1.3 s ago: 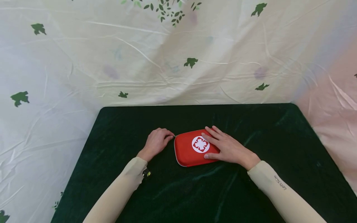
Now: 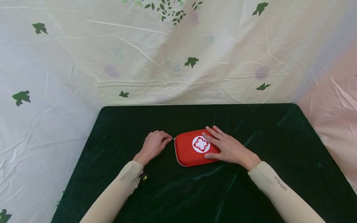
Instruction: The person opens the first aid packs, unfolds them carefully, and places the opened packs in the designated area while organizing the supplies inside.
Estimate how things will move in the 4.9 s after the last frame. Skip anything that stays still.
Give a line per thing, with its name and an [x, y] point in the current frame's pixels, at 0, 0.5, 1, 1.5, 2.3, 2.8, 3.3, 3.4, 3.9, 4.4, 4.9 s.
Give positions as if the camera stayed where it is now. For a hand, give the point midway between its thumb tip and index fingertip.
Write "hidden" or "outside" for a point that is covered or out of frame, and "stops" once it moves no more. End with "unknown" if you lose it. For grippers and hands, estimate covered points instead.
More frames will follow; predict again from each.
left hand: [172, 139] [171, 141] [171, 142] [171, 145] [171, 148] [171, 150] [171, 152] [171, 152] [171, 154] [172, 156] [172, 157]

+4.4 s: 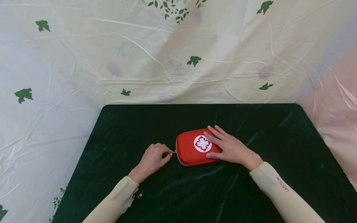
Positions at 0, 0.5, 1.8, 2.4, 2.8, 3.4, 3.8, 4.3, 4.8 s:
left hand: [173, 155] [174, 156] [175, 162] [176, 165] [177, 166] [180, 169] [182, 171] [185, 173] [186, 173]

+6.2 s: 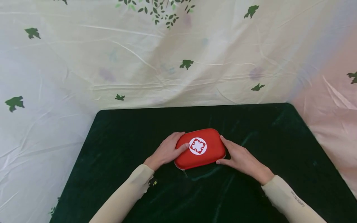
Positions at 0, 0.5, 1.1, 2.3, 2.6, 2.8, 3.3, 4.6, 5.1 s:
red zippered first aid case: [199, 148] [193, 147] [189, 149] [189, 150] [189, 150] [189, 150] [190, 150] [192, 149] [194, 149]
left hand: [187, 138] [178, 142] [172, 150] [172, 158] [171, 154] [173, 152] [172, 149] [183, 143] [194, 142]
right hand: [219, 149] [214, 141] [209, 136] [197, 133] [198, 133] [199, 134] [202, 138] [197, 149] [206, 147]

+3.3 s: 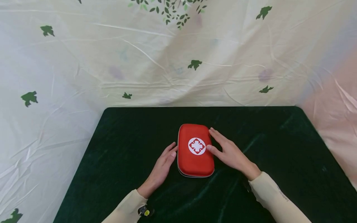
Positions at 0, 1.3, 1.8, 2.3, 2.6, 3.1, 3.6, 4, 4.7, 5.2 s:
red zippered first aid case: [196, 150] [199, 150] [200, 150] [203, 150] [206, 150] [212, 150] [214, 151] [212, 151] stops
left hand: [178, 148] [190, 143] [201, 142] [193, 142] [189, 142] [185, 144] [185, 152] [184, 155] unknown
right hand: [209, 138] [204, 150] [213, 148] [222, 148] [230, 148] [242, 148] [246, 147] [244, 148] [240, 149] [228, 145]

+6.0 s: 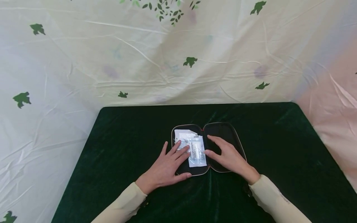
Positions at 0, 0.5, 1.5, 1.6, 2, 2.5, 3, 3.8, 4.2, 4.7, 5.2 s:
white and pale blue sachet: [197, 151] [197, 151] [204, 148] [206, 147] [219, 143] [230, 139] [234, 138] [232, 137] [229, 138] [226, 138] [223, 139]
left hand: [192, 163] [194, 165] [197, 163] [197, 162] [203, 161] unknown
right hand: [207, 143] [204, 145] [209, 141] [211, 140] [225, 135] [237, 132] [240, 131] [236, 130] [233, 130] [231, 130] [229, 131]

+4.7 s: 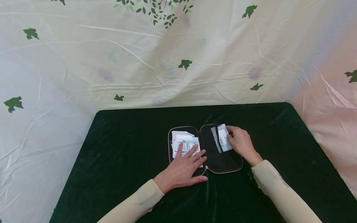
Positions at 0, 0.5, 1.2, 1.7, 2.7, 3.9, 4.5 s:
white and pale blue sachet: [221, 139] [219, 139] [216, 142] [214, 141] [211, 140] stops
right hand: [227, 131] [224, 132] [223, 133] [221, 133] [220, 133] [207, 142] [201, 145]

